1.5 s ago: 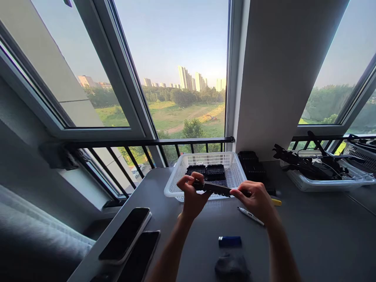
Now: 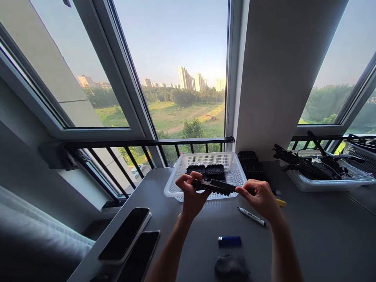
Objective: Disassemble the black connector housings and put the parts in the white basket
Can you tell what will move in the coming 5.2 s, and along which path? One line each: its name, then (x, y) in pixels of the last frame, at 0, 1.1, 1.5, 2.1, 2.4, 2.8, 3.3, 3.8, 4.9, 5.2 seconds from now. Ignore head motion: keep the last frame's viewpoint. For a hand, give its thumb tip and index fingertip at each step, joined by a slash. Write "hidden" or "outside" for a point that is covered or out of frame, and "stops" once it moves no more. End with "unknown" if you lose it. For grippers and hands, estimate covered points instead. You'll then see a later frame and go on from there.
black plastic connector housing: (210, 187) (209, 188) (210, 188) (210, 188) (215, 190) (212, 189) (211, 188) (220, 194) (222, 179) (217, 183)
flat file with yellow and black handle: (248, 193) (252, 196) (253, 196) (253, 196) (247, 196) (250, 195) (252, 192) (243, 191) (252, 187) (247, 184)
left hand: (211, 187)/(192, 182) (210, 186)/(191, 180) (210, 187)/(193, 180) (211, 186)/(191, 179) (214, 189)/(197, 182) (211, 187)/(195, 181) (212, 187)/(193, 181) (222, 192)/(205, 188) (219, 182)/(206, 167) (217, 185)/(210, 175)
right hand: (235, 190)/(241, 198) (239, 192)/(247, 201) (239, 192)/(246, 201) (239, 192)/(246, 201) (233, 193)/(241, 202) (236, 193)/(242, 202) (241, 189)/(246, 198) (228, 194)/(234, 196) (236, 184)/(239, 171) (239, 182)/(238, 179)

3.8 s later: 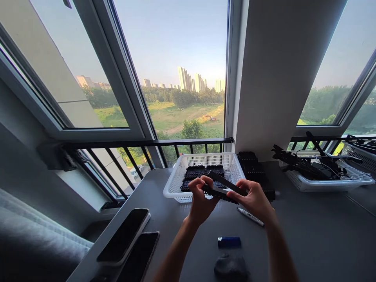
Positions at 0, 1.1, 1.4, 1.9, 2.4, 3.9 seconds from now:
black plastic connector housing: (219, 194) (222, 180) (217, 183) (214, 186) (215, 188) (217, 191)
flat file with yellow and black handle: (242, 192) (251, 187) (247, 184) (255, 189) (255, 187) (251, 195)
left hand: (222, 192)/(205, 188) (218, 183)/(206, 168) (216, 185)/(209, 176) (214, 185)/(207, 176) (214, 184)/(208, 175) (215, 190)/(212, 186)
right hand: (227, 194)/(234, 196) (236, 185)/(238, 172) (238, 183)/(238, 179) (246, 179)/(256, 193) (248, 177)/(255, 191) (235, 189)/(250, 201)

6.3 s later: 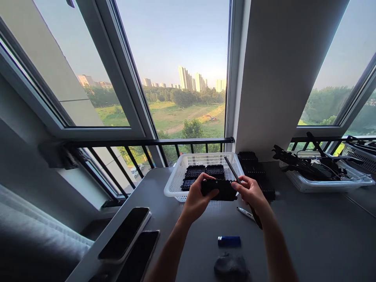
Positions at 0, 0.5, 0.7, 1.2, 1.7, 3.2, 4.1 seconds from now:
black plastic connector housing: (219, 190) (218, 178) (213, 179) (203, 179) (205, 179) (206, 179) (208, 182)
flat file with yellow and black handle: (243, 190) (241, 187) (236, 197) (245, 216) (249, 239) stops
small gray cloth: (231, 266) (231, 266) (231, 266) (231, 266) (231, 266) (225, 267) (237, 188)
left hand: (218, 191)/(213, 183) (215, 181)/(204, 171) (204, 178)/(202, 168) (195, 175)/(203, 171) (193, 174)/(203, 170) (195, 174)/(205, 169) (197, 172)/(209, 174)
right hand: (232, 183)/(234, 186) (229, 187)/(235, 188) (218, 192)/(226, 192) (237, 209)/(239, 204) (239, 228)/(237, 223) (221, 271)/(215, 257) (241, 182)/(237, 187)

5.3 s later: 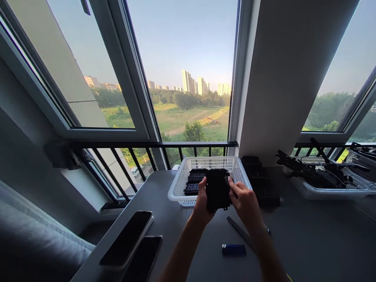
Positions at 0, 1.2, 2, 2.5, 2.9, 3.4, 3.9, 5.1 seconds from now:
black plastic connector housing: (217, 189) (220, 185) (222, 188) (204, 180) (218, 188) (213, 185) (208, 182) (212, 183)
small gray cloth: (229, 182) (234, 182) (237, 176) (222, 199) (234, 177) (236, 181) (229, 199) (220, 194)
left hand: (207, 177)/(221, 176) (210, 172)/(224, 171) (213, 174)/(226, 174) (193, 171)/(207, 167) (208, 173)/(222, 174) (203, 172)/(217, 173) (199, 171)/(213, 170) (202, 173)/(214, 171)
right hand: (230, 190)/(224, 177) (240, 180)/(234, 178) (238, 182)/(235, 171) (225, 202)/(216, 195) (237, 185)/(232, 171) (238, 188)/(233, 176) (234, 200)/(223, 194) (222, 201)/(216, 192)

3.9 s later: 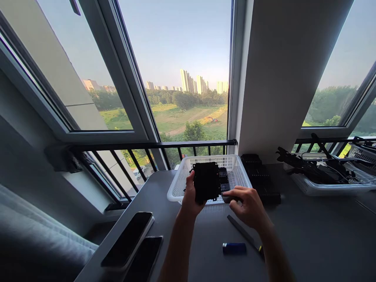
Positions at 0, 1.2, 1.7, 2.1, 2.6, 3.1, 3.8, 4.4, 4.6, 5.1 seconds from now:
black plastic connector housing: (206, 182) (210, 182) (213, 183) (223, 192) (220, 187) (219, 185) (210, 183) (223, 192) (222, 193) (218, 185)
small gray cloth: (227, 198) (219, 194) (230, 195) (230, 179) (219, 192) (224, 189) (214, 202) (227, 180) (225, 182) (215, 196)
left hand: (196, 171)/(211, 169) (200, 172)/(212, 170) (204, 172)/(217, 171) (217, 177)/(230, 179) (210, 174)/(225, 177) (208, 174)/(223, 175) (199, 172)/(214, 172) (218, 178)/(232, 180) (217, 178)/(231, 180) (207, 174)/(220, 172)
right hand: (232, 199)/(221, 194) (221, 201)/(214, 191) (234, 192)/(227, 193) (232, 189)/(228, 174) (222, 196)/(215, 185) (226, 194)/(221, 183) (217, 204)/(209, 199) (231, 188)/(226, 174) (229, 191)/(222, 175) (219, 206)/(210, 192)

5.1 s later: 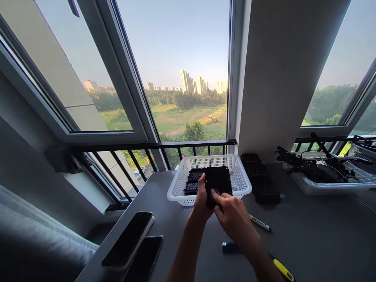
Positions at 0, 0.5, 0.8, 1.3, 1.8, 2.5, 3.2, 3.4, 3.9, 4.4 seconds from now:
black plastic connector housing: (218, 185) (217, 184) (220, 192) (210, 181) (222, 189) (213, 182) (218, 189) (217, 186) (219, 191) (216, 191)
small gray cloth: (215, 195) (222, 193) (223, 180) (208, 200) (227, 182) (211, 213) (222, 182) (229, 178) (233, 179) (231, 184)
left hand: (207, 174)/(220, 172) (207, 173)/(221, 173) (216, 177)/(230, 185) (198, 171)/(214, 169) (212, 174)/(228, 178) (204, 173)/(215, 170) (216, 177)/(221, 175) (219, 179)/(213, 170) (221, 181)/(215, 172) (217, 181)/(213, 172)
right hand: (219, 205)/(210, 191) (226, 194)/(216, 190) (225, 187)/(221, 175) (213, 207)/(201, 197) (233, 192)/(224, 180) (220, 210)/(206, 207) (222, 190)/(220, 175) (229, 185)/(226, 173) (234, 184)/(229, 175) (232, 192)/(225, 179)

